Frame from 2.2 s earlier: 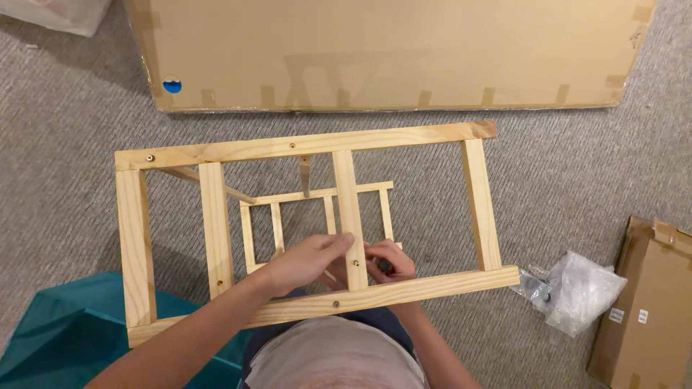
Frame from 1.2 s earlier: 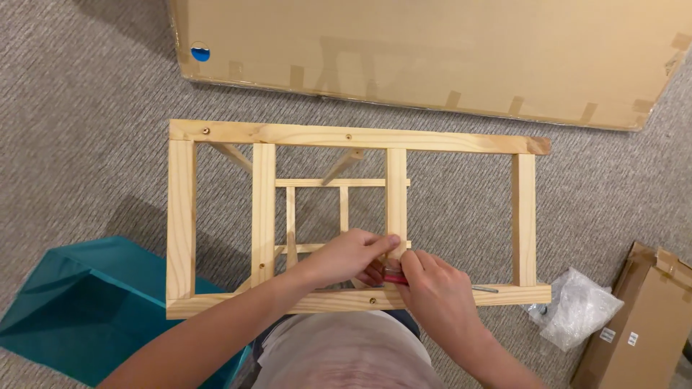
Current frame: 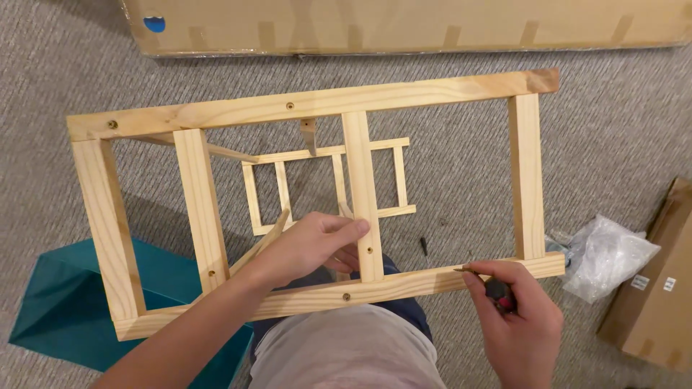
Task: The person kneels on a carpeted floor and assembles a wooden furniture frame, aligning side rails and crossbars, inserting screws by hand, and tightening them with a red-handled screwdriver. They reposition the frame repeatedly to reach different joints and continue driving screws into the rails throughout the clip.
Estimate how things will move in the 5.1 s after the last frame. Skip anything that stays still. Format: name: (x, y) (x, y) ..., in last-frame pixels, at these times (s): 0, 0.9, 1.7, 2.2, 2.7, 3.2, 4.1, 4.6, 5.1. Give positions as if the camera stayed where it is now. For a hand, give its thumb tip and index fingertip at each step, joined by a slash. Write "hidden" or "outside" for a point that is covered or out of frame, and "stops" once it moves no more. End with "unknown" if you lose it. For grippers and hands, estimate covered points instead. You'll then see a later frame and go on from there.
red-handled screwdriver: (501, 296) (502, 291) (496, 286) (495, 285) (494, 284) (494, 286) (448, 289) (415, 246) (408, 238)
small brass screw: (460, 269) (462, 268) (464, 266) (460, 265) (460, 263) (459, 265) (418, 266) (401, 250) (384, 234)
right hand: (469, 276)/(478, 268) (469, 274)/(479, 265) (464, 270)/(472, 261) (462, 265)/(471, 258) (461, 265)/(471, 258) (462, 268)/(472, 261) (417, 270)/(426, 259) (408, 243)/(397, 226) (401, 240)/(385, 224)

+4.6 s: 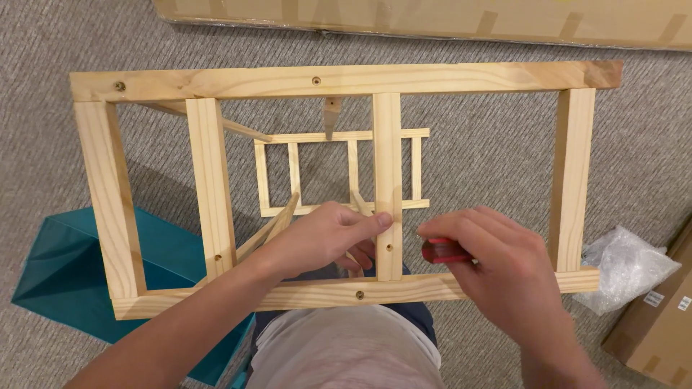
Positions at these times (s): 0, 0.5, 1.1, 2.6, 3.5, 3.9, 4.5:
red-handled screwdriver: (449, 252) (440, 242) (441, 243) (444, 246) (444, 248) (444, 248) (423, 260)
small brass screw: (424, 252) (406, 233) (408, 234) (410, 237) (409, 238) (408, 238) (394, 247)
left hand: (386, 215)/(383, 246) (384, 212)/(384, 245) (386, 212)/(383, 249) (386, 213)/(385, 242) (386, 212)/(386, 237) (388, 216)/(387, 232) (386, 213)/(387, 240)
right hand: (439, 247)/(430, 227) (430, 242)/(415, 223) (432, 244)/(417, 225) (438, 248)/(422, 225) (435, 249)/(421, 227) (435, 249)/(419, 229) (418, 263)/(406, 240)

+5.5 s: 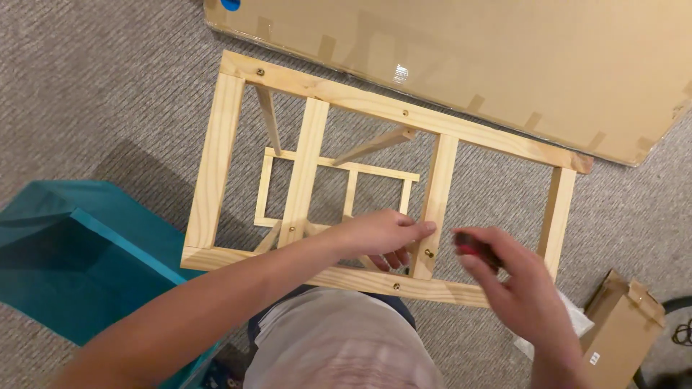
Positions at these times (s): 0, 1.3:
red-handled screwdriver: (478, 251) (516, 273)
right hand: (463, 260)/(462, 233) (519, 276)/(545, 258)

